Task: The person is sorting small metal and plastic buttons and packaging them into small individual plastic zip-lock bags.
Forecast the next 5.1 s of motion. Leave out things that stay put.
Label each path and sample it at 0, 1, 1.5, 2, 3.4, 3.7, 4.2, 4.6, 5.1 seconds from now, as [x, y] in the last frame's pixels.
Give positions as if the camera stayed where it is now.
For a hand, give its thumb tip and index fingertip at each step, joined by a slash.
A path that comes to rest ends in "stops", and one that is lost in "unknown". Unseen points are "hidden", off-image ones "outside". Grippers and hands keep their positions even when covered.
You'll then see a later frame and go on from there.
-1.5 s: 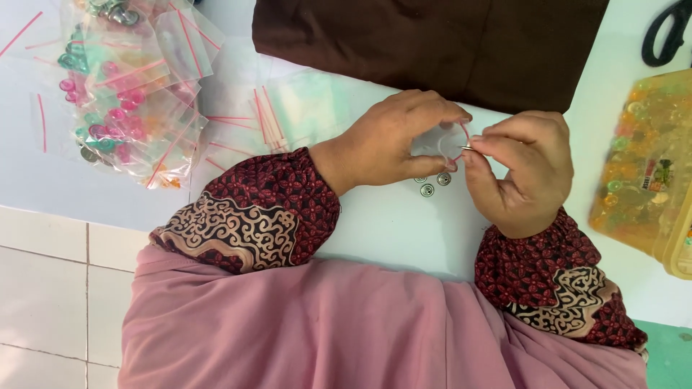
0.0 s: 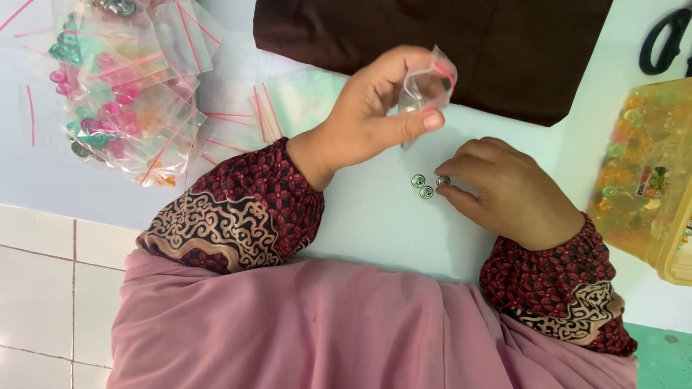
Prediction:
clear zip-lock bag of metal buttons: [425, 94] [446, 143] [402, 71] [438, 128] [445, 142] [446, 141] [490, 111] [492, 109] [477, 117]
round silver metal button: [417, 180] [417, 180] [416, 183] [481, 163] hidden hidden hidden hidden hidden
round silver metal button: [426, 192] [426, 192] [426, 192] [426, 192] [487, 164] hidden hidden hidden hidden
left hand: [439, 108]/[443, 67] [454, 164]/[466, 123] [411, 66]/[425, 37] [450, 152]/[459, 108] [453, 166]/[467, 119] [448, 163]/[465, 124] [447, 148]/[463, 99] [450, 130]/[456, 111] [445, 144]/[454, 123]
right hand: [442, 186]/[440, 173] [487, 158]/[489, 166] [412, 189]/[415, 179] [483, 169]/[477, 175] [489, 163]/[490, 171] [450, 176]/[477, 146] [525, 127]/[534, 127] [533, 117]/[542, 111] [518, 123]/[533, 119]

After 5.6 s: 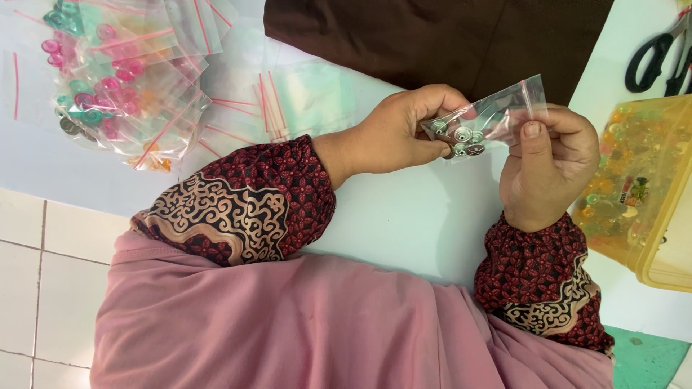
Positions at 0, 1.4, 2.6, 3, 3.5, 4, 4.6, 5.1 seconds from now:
clear zip-lock bag of metal buttons: [484, 119] [462, 142] outside [5, 28] [63, 42] [12, 75] [41, 131] [52, 130]
left hand: [446, 152]/[472, 117] [458, 136]/[457, 142] outside outside [34, 87]/[33, 63] [25, 125]/[24, 93] [85, 160]/[3, 118] [95, 176]/[62, 159]
right hand: [530, 126]/[536, 117] [471, 143]/[479, 133] outside [18, 12]/[15, 7] [118, 24]/[86, 52] [355, 142]/[325, 157] [372, 147]/[346, 166] [92, 228]/[95, 227]

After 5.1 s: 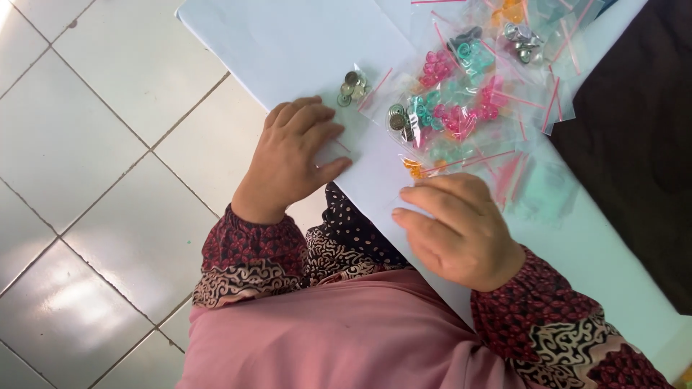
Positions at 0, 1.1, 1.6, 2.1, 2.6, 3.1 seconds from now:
clear zip-lock bag of metal buttons: [346, 106] [634, 138] [528, 64] [502, 81] [517, 93] [517, 93]
left hand: [350, 155]/[338, 130] [489, 117]/[496, 103] [486, 94]/[486, 105] [466, 92]/[526, 46] [486, 79]/[518, 42] [538, 327]/[570, 264]
right hand: [409, 218]/[399, 215] [621, 156]/[615, 147] [572, 59]/[562, 49] [504, 101]/[511, 80] [550, 128]/[549, 88] [583, 306]/[598, 270]

